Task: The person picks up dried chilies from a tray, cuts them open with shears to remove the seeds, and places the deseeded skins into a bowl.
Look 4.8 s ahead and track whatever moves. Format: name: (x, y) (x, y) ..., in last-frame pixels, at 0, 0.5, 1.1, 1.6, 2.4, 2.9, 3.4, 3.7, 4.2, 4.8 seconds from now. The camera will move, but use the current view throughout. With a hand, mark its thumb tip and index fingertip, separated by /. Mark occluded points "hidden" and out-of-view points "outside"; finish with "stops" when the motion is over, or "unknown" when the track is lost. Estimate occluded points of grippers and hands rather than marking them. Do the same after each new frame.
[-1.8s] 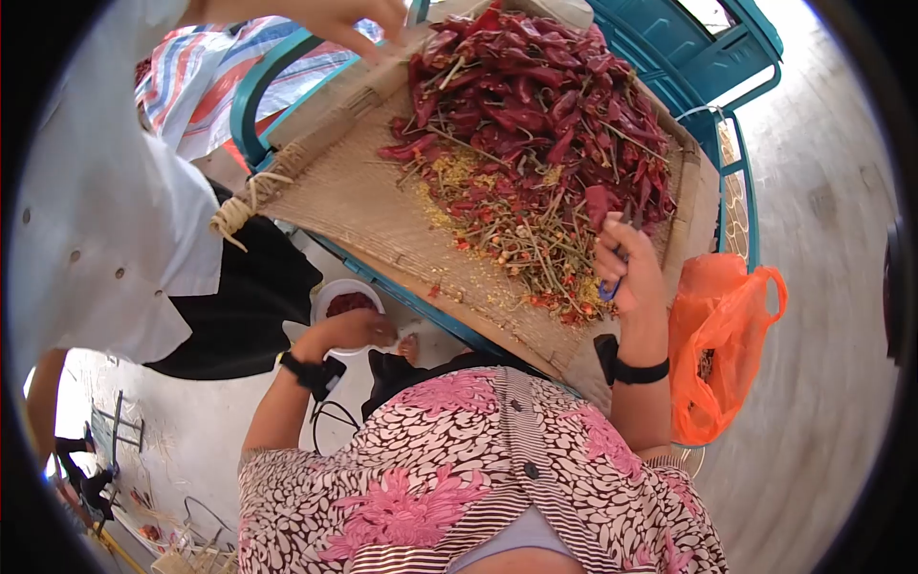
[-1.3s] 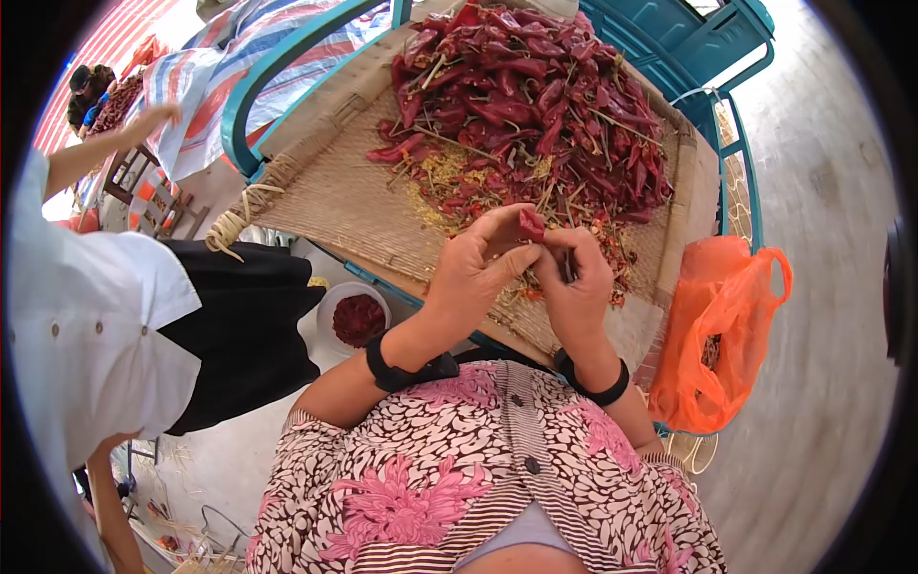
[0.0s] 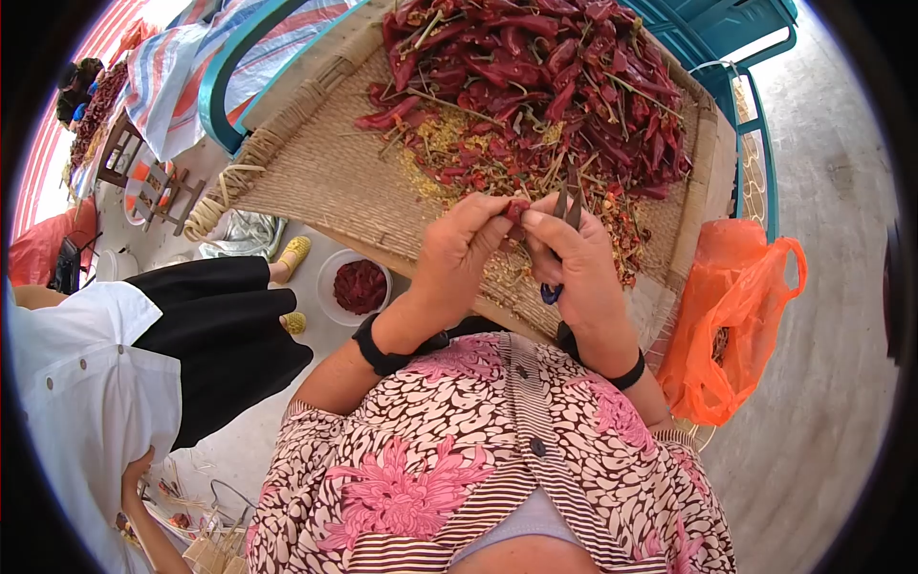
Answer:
small shears with blue handle: (562, 232) (562, 236) (542, 243) (590, 260) (610, 275) (630, 287) (655, 192) (675, 194) (654, 218) (597, 227)
dried red chili: (515, 212) (506, 212) (500, 221) (496, 219) hidden hidden hidden hidden hidden hidden
dried red chili: hidden hidden hidden hidden hidden hidden hidden (664, 186) (543, 202) (533, 211)
left hand: (507, 223)/(519, 204) (499, 220)/(511, 209) (493, 228)/(497, 211) (491, 228)/(505, 221) (341, 302)/(345, 301) (347, 299)/(345, 276) (407, 341)/(415, 332) (451, 309)/(466, 286) (535, 190)/(548, 180) (539, 229)/(544, 194)
right hand: (537, 218)/(530, 222) (539, 249)/(549, 220) (529, 257)/(538, 239) (577, 208)/(562, 211) (601, 286)/(615, 251) (622, 290)/(633, 275) (657, 204)/(665, 185) (658, 194)/(663, 187) (597, 213)/(605, 192) (560, 212)/(568, 198)

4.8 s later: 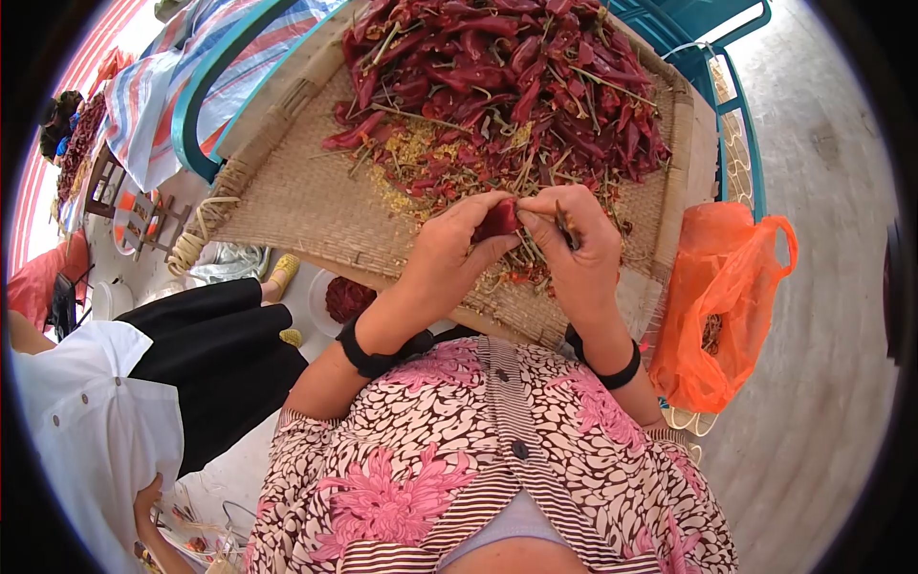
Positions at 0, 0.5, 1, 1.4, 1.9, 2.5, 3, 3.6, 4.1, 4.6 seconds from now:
small shears with blue handle: (565, 230) (552, 237) (562, 226) (593, 210) (531, 236) (510, 235) (497, 245) (512, 293) (549, 253) (507, 263)
dried red chili: (499, 220) (493, 223) (485, 230) (470, 224) (472, 224) (463, 227) (468, 238) (474, 244) (474, 255) (468, 240)
left hand: (507, 237)/(509, 200) (500, 230)/(507, 233) (496, 239)/(504, 247) (477, 230)/(496, 226) (452, 223)/(477, 223) (462, 235)/(468, 221) (471, 246)/(475, 242) (475, 253)/(488, 248) (471, 252)/(484, 239) (465, 234)/(473, 239)
right hand: (527, 218)/(532, 203) (516, 220)/(522, 213) (518, 220)/(514, 214) (540, 213)/(540, 213) (520, 249)/(529, 218) (507, 247)/(515, 221) (491, 253)/(489, 251) (522, 251)/(495, 281) (500, 265)/(506, 229) (482, 253)/(493, 235)

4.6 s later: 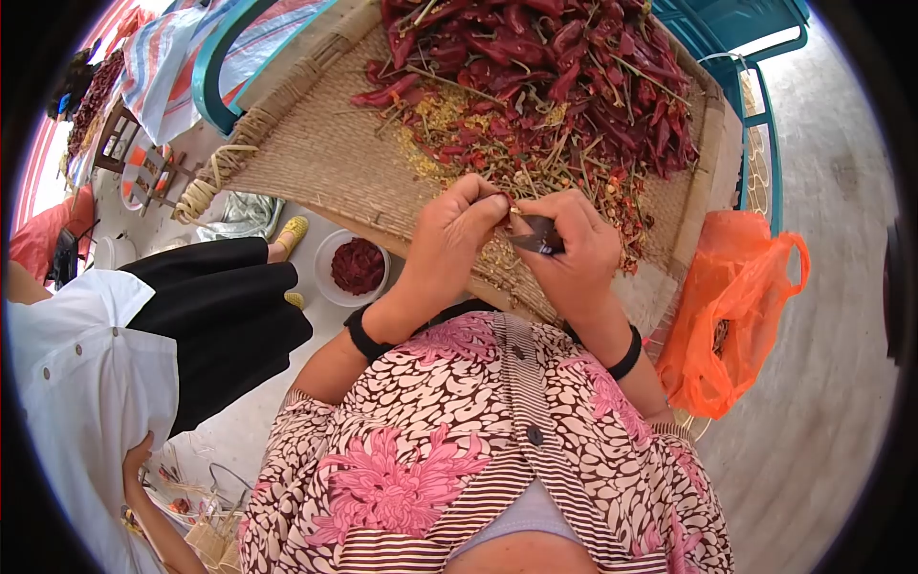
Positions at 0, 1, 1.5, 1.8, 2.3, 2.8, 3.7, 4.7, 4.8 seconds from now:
small shears with blue handle: (539, 237) (657, 197) (659, 163) (651, 168) (627, 183) (581, 195) (557, 202) stops
dried red chili: (501, 210) (339, 267) hidden hidden hidden hidden hidden hidden hidden
dried red chili: hidden hidden hidden hidden (596, 155) (528, 168) (521, 190) stops
left hand: (498, 202)/(505, 209) (351, 279)/(351, 271) (354, 271)/(353, 259) (374, 307)/(378, 297) (540, 202)/(547, 155) (525, 186)/(531, 153) (512, 198)/(513, 180) stops
right hand: (514, 225)/(529, 206) (644, 188)/(651, 195) (640, 155)/(643, 176) (633, 159)/(641, 176) (601, 167)/(597, 165) (568, 204)/(575, 190) (546, 212)/(551, 197) (544, 216)/(547, 214) (544, 210)/(545, 213)

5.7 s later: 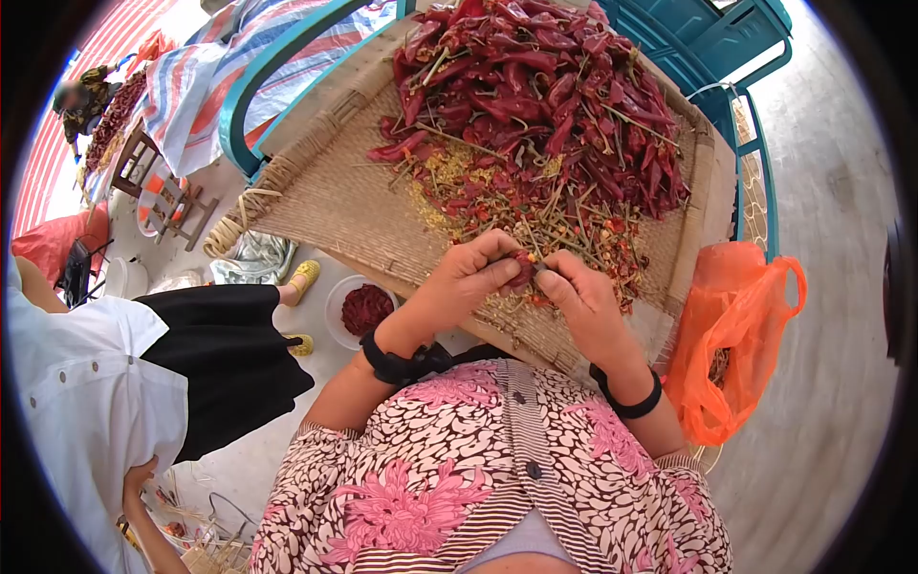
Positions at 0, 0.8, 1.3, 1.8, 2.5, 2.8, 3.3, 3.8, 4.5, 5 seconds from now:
small shears with blue handle: (546, 271) (553, 282) (545, 280) (537, 272) (551, 283) (546, 283) (548, 283) (552, 269) (543, 288) (545, 290)
dried red chili: (519, 268) (515, 273) (513, 277) (519, 274) (507, 270) (508, 270) (510, 264) (509, 254) (509, 290) (511, 294)
left hand: (516, 263)/(524, 262) (511, 270)/(521, 263) (514, 277)/(521, 269) (509, 276)/(514, 269) (501, 273)/(511, 259) (498, 276)/(505, 263) (507, 275)/(509, 260) (505, 264)/(510, 245) (502, 281)/(505, 275) (511, 286)/(511, 281)
right hand: (541, 274)/(541, 275) (536, 292)/(543, 279) (532, 290)/(542, 272) (543, 261)/(536, 292) (540, 296)/(548, 275) (534, 296)/(543, 273) (532, 288)/(546, 267) (532, 270)/(543, 258) (528, 296)/(533, 286) (530, 293)/(530, 284)

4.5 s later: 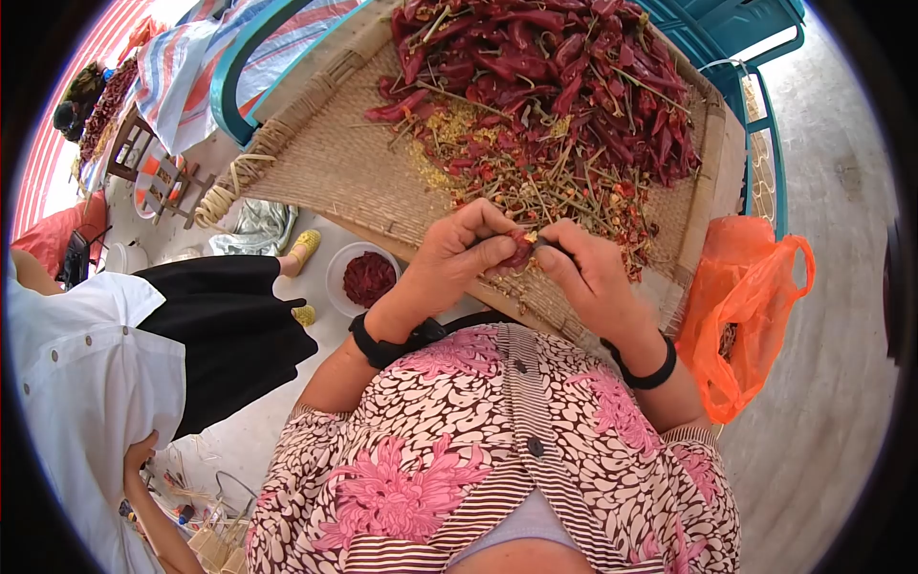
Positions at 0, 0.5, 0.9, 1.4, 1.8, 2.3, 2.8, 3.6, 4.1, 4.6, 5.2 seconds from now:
small shears with blue handle: (552, 248) (555, 251) (555, 268) (590, 252) (601, 192) (603, 180) (619, 193) (662, 231) (633, 221) (662, 203) (632, 234)
dried red chili: (516, 250) (519, 254) (518, 262) (491, 276) (350, 282) hidden hidden hidden hidden hidden hidden
small dried red chili: hidden hidden hidden hidden hidden hidden hidden hidden hidden (634, 204) (596, 213)
left hand: (509, 240)/(511, 234) (518, 245)/(519, 241) (512, 256)/(513, 251) (483, 275)/(498, 262) (351, 295)/(358, 288) (366, 282)/(372, 270) (476, 314)/(501, 276) (519, 285)/(552, 263) (517, 295)/(527, 289) (536, 251)/(548, 240) (602, 227)/(606, 196)
right hand: (537, 256)/(541, 246) (539, 253)/(539, 245) (562, 234)/(545, 274) (600, 209)/(560, 216) (600, 204)/(606, 193) (596, 185)/(608, 174) (613, 201)/(619, 179) (656, 233)/(657, 230) (634, 227)/(632, 215) (636, 204)/(636, 199) (615, 212)/(610, 208)

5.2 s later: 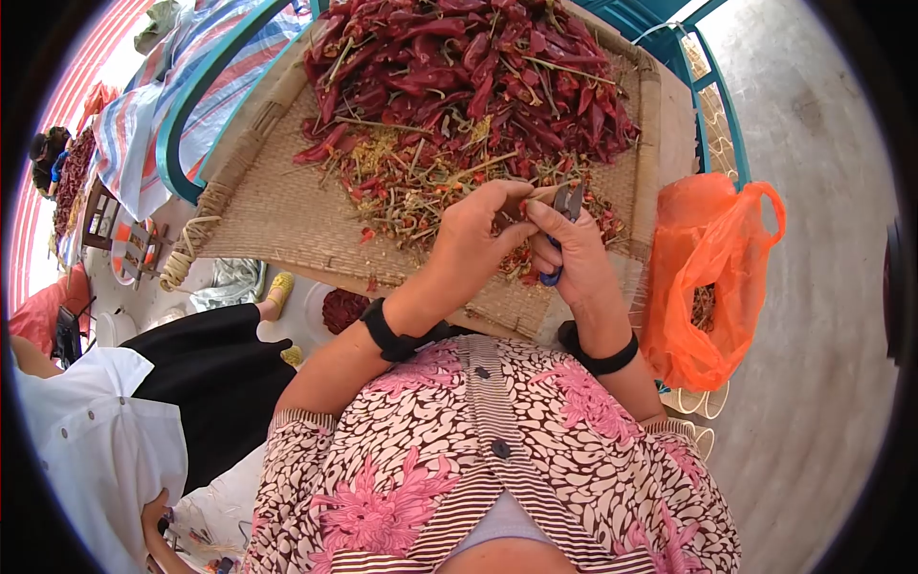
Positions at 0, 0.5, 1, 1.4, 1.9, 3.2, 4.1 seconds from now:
small shears with blue handle: (562, 222) (543, 232) (533, 251) (512, 294) (569, 204) (504, 154) (477, 195)
small dried red chili: (521, 210) (496, 220) (481, 277) (484, 268) hidden hidden hidden
left hand: (529, 222)/(528, 190) (497, 225)/(499, 209) (480, 259)/(481, 264) (469, 263)/(468, 267) (329, 333)/(331, 332) (447, 189)/(446, 147) (427, 179)/(438, 174)
right hand: (538, 205)/(535, 201) (509, 224)/(516, 211) (504, 240)/(507, 242) (507, 232)/(501, 239) (560, 207)/(572, 188) (472, 138)/(463, 149) (438, 183)/(443, 176)

